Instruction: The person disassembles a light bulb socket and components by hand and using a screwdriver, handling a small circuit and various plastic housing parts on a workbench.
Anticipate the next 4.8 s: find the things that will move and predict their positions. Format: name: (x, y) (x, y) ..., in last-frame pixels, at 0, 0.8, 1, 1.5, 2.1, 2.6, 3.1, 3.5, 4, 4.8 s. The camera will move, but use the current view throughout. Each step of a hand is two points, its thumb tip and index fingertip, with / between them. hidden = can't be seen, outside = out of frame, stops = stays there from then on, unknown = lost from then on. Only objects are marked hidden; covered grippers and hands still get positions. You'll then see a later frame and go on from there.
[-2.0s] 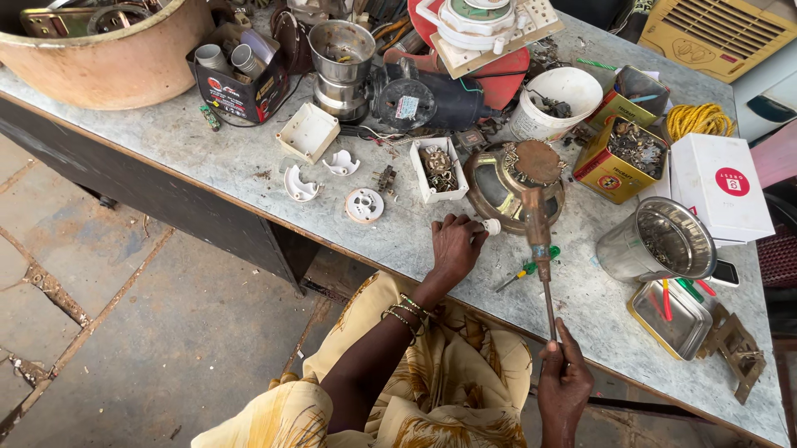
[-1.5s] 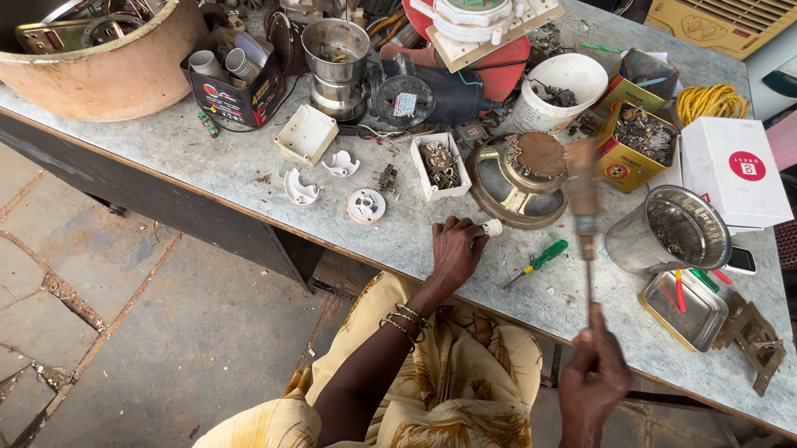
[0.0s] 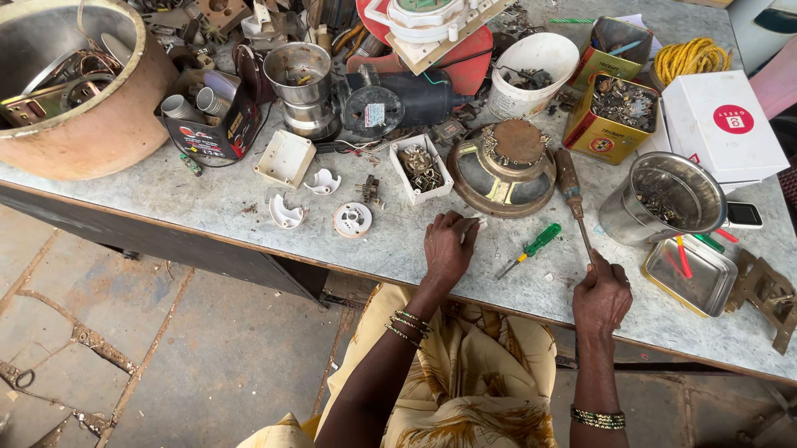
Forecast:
large wooden-handled screwdriver: (577, 209) (578, 210) (579, 211) (578, 206) (578, 205) (580, 203) (500, 229) (484, 252) (522, 239) (543, 243)
left hand: (478, 229)/(475, 222) (459, 223)/(460, 220) (443, 215)/(443, 211) (452, 235)/(447, 227) (448, 229)/(443, 229) (451, 236)/(449, 232) (448, 234)/(440, 234) (445, 234)/(442, 234) stops
right hand: (594, 271)/(595, 252) (594, 274)/(596, 253) (594, 273)/(596, 252) (596, 272)/(598, 251) (597, 270)/(598, 251) (598, 266)/(603, 250) (534, 305)/(537, 288) (519, 320)/(517, 297) (535, 326)/(532, 302) (538, 327)/(535, 305)

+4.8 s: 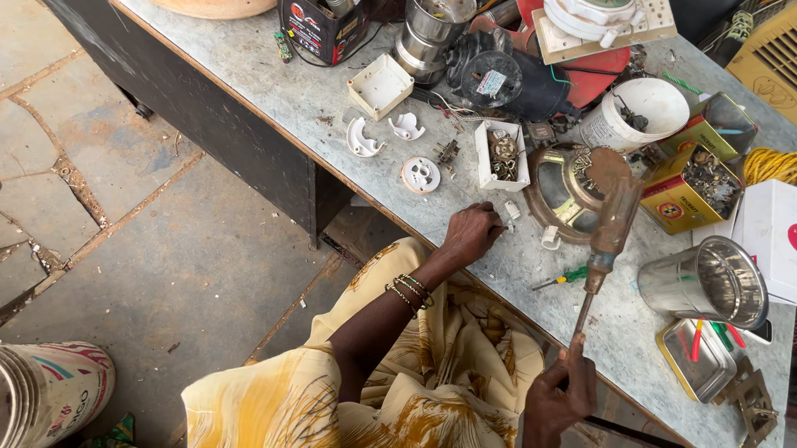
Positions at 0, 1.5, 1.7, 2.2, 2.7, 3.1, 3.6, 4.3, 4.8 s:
large wooden-handled screwdriver: (595, 277) (581, 264) (533, 268) (533, 269) (537, 274) (539, 273) (545, 274) (626, 267) (640, 269)
small metal socket insert: (509, 225) (518, 226) (518, 227) (519, 230) (521, 232) (518, 232) (518, 225) (520, 230) (515, 252)
left hand: (499, 231)/(495, 232) (515, 232)/(507, 229) (515, 232)/(505, 230) (511, 233)/(506, 231) (511, 234)/(505, 234) (509, 234)/(503, 232) (511, 231)/(503, 230) (516, 237)/(507, 232) (534, 257)/(529, 255)
right hand: (553, 350)/(562, 329) (572, 341)/(585, 324) (541, 342)/(547, 321) (537, 344)/(542, 324) (538, 345)/(546, 330) (547, 348)/(552, 331) (554, 353)/(558, 332) (612, 335)/(621, 321) (597, 291)/(599, 283)

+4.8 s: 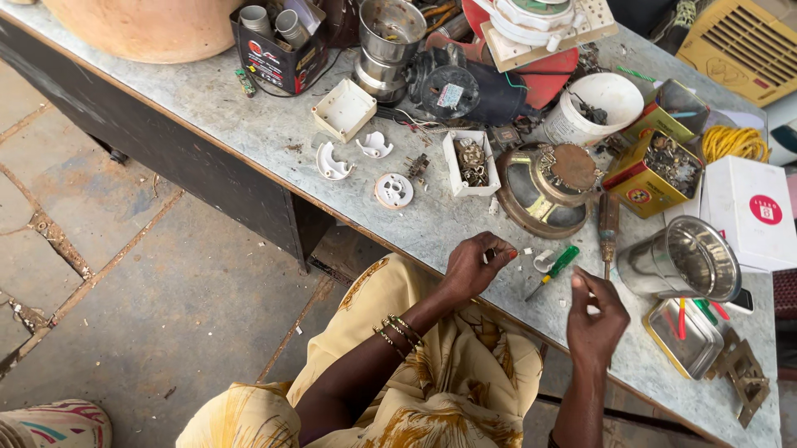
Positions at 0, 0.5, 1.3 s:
small metal socket insert: (493, 254) (548, 278) hidden
left hand: (512, 256)/(508, 255) (535, 284)/(534, 275) (466, 220)/(471, 214)
right hand: (577, 281)/(578, 272) (557, 281)/(557, 277) (528, 256)/(528, 248)

